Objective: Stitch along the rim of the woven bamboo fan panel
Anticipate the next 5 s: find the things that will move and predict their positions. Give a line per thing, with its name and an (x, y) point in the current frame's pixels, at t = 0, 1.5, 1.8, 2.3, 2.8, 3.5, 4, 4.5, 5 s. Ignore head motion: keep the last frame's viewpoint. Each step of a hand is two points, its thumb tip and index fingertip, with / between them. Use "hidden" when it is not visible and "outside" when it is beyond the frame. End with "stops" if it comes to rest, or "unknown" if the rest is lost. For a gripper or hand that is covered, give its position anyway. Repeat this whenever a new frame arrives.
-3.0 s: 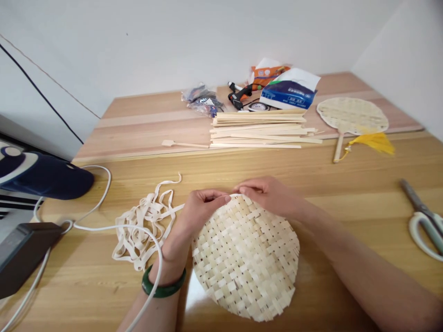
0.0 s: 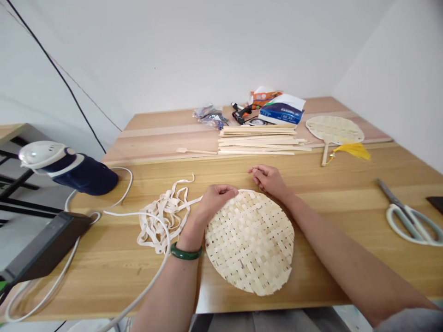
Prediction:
round woven bamboo fan panel: (249, 242) (253, 236) (256, 238) (259, 239) (250, 223) (247, 214) (249, 217) (251, 224) (260, 249)
sewing needle with thin thread: (249, 180) (256, 179) (261, 178) (258, 181) hidden hidden hidden hidden hidden
left hand: (240, 191)/(239, 195) (242, 189)/(240, 196) (244, 189)/(241, 195) (243, 191)/(242, 197) (236, 179)/(236, 184) (233, 178)/(236, 184) (228, 171)/(232, 176) (226, 177)/(234, 185) unknown
right hand: (252, 170)/(249, 173) (259, 163)/(255, 167) (264, 162)/(258, 166) (258, 166)/(253, 170) (249, 163)/(246, 168) (247, 171)/(245, 178) (244, 176)/(242, 184) (246, 180)/(244, 187) (255, 195)/(252, 202)

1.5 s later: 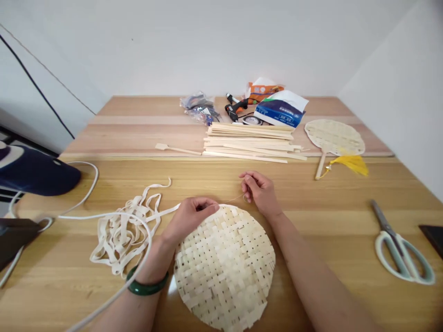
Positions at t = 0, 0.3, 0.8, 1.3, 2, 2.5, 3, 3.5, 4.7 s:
round woven bamboo fan panel: (225, 267) (229, 266) (231, 270) (224, 249) (221, 240) (223, 243) (225, 250) (231, 283) (220, 290)
left hand: (220, 206)/(219, 212) (223, 205)/(220, 210) (221, 209)/(220, 215) (214, 194)/(214, 199) (212, 191)/(216, 197) (206, 183)/(212, 187) (202, 192)/(213, 199) unknown
right hand: (244, 175)/(240, 178) (249, 175)/(243, 178) (241, 180)/(237, 183) (232, 175)/(229, 178) (228, 185)/(225, 193) (224, 190)/(222, 198) (225, 196)/(224, 202) (233, 218)/(230, 222) (228, 223)/(224, 224)

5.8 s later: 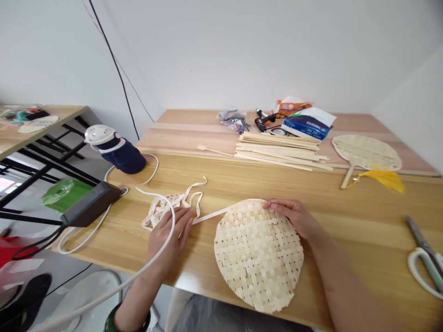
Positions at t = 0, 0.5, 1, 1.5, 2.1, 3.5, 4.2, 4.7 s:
round woven bamboo fan panel: (259, 255) (261, 255) (260, 250) (259, 245) (258, 243) (265, 202) (270, 198) (265, 204)
long cream fabric binding tape: (167, 208) (167, 214) (166, 214) (166, 213) (166, 214) (174, 213) (152, 203) (141, 206)
left hand: (191, 223)/(197, 211) (227, 210)/(231, 212) (222, 215)/(225, 216) (214, 220)/(219, 218) (212, 224)/(218, 219) (194, 231)/(199, 222) (158, 215)/(158, 205) (165, 215)/(166, 208)
right hand: (270, 205)/(264, 207) (270, 206)/(264, 208) (270, 204)/(264, 206) (271, 202)/(265, 203) (271, 201)/(266, 202) (295, 190)/(293, 186) (302, 188)/(300, 184) (296, 188)/(294, 185)

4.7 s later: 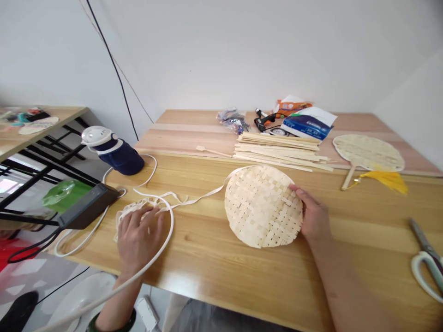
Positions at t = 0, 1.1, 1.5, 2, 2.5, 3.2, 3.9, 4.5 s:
round woven bamboo fan panel: (264, 206) (257, 231) (256, 245) (255, 249) (254, 251) (258, 246) (258, 245) (260, 241)
long cream fabric binding tape: (138, 208) (149, 214) (153, 215) (155, 218) (154, 219) (146, 219) stops
left hand: (162, 217)/(162, 211) (240, 182)/(243, 180) (248, 194)/(250, 189) (252, 192)/(249, 203) (250, 198)/(244, 209) (234, 196)/(231, 212) (229, 197)/(228, 211) (227, 202)/(219, 219)
right hand: (295, 190)/(293, 187) (279, 196)/(274, 196) (273, 203)/(266, 204) (270, 206)/(262, 207) (267, 206)/(260, 209) (272, 204)/(266, 205) (272, 203)/(267, 203) (275, 202)/(270, 201)

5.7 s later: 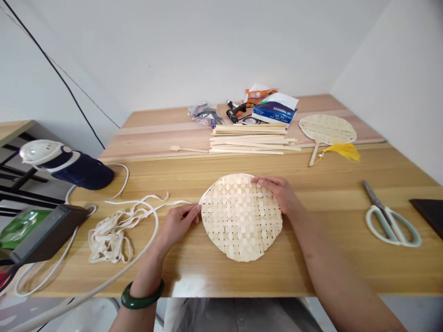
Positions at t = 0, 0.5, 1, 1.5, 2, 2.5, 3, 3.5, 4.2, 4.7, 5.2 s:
round woven bamboo fan panel: (242, 217) (242, 214) (240, 216) (241, 216) (237, 225) (233, 239) (233, 242) (234, 242) (231, 245) (228, 246) (231, 250)
sewing needle with thin thread: hidden hidden hidden hidden hidden hidden hidden hidden (262, 192) (301, 198) hidden
left hand: (202, 206)/(195, 223) (199, 205)/(198, 217) (195, 205)/(199, 209) (202, 219)/(206, 220) (186, 201)/(192, 190) (231, 184)/(230, 191) (229, 193)/(228, 198) (231, 194)/(230, 198) (228, 197)/(227, 204) stops
right hand: (257, 181)/(253, 181) (259, 180)/(254, 180) (257, 181)/(253, 181) (256, 181)/(252, 181) (252, 185)/(247, 186) (242, 194)/(235, 198) (239, 198)/(232, 200) (238, 198)/(232, 200) (268, 173)/(265, 171) (319, 183)/(319, 183) unknown

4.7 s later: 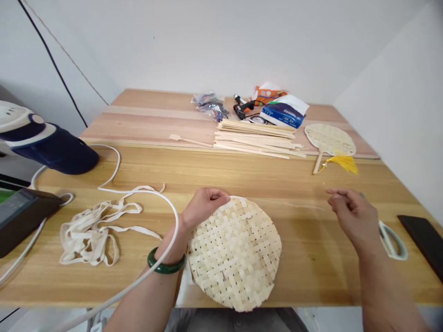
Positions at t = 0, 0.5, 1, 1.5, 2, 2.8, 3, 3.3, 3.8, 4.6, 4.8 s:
round woven bamboo fan panel: (235, 253) (240, 259) (238, 253) (236, 248) (236, 249) (246, 249) (246, 250) (245, 250) (253, 251) (258, 253) (259, 254)

